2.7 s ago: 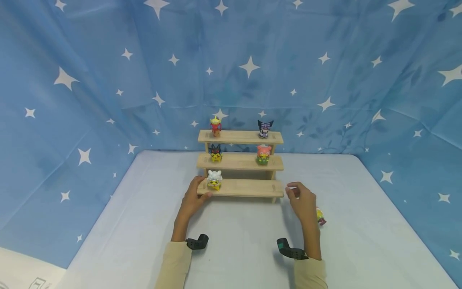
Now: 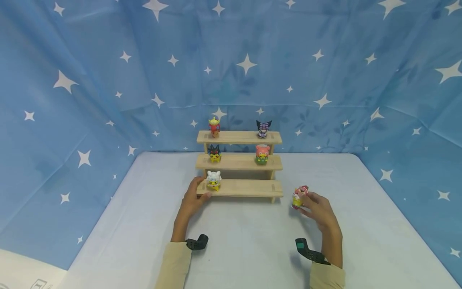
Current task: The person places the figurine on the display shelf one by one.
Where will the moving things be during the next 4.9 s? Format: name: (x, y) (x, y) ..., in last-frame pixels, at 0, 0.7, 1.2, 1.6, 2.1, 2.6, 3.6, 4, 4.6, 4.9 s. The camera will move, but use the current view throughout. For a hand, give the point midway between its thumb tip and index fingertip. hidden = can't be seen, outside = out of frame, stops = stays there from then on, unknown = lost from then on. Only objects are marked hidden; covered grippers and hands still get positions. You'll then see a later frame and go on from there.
pink bear figurine: (300, 196) (297, 187) (282, 180) (270, 177) (265, 178) stops
right hand: (305, 194) (301, 184) (283, 182) (271, 180) (266, 182) stops

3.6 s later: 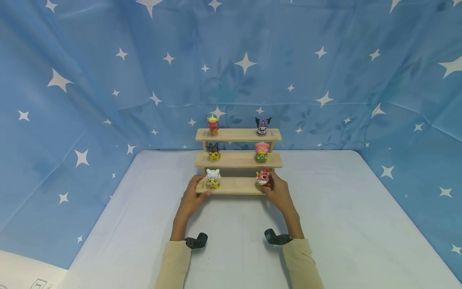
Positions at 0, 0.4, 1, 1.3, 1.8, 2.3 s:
right hand: (264, 182) (264, 182) (265, 182) (265, 182) (265, 182) (275, 189)

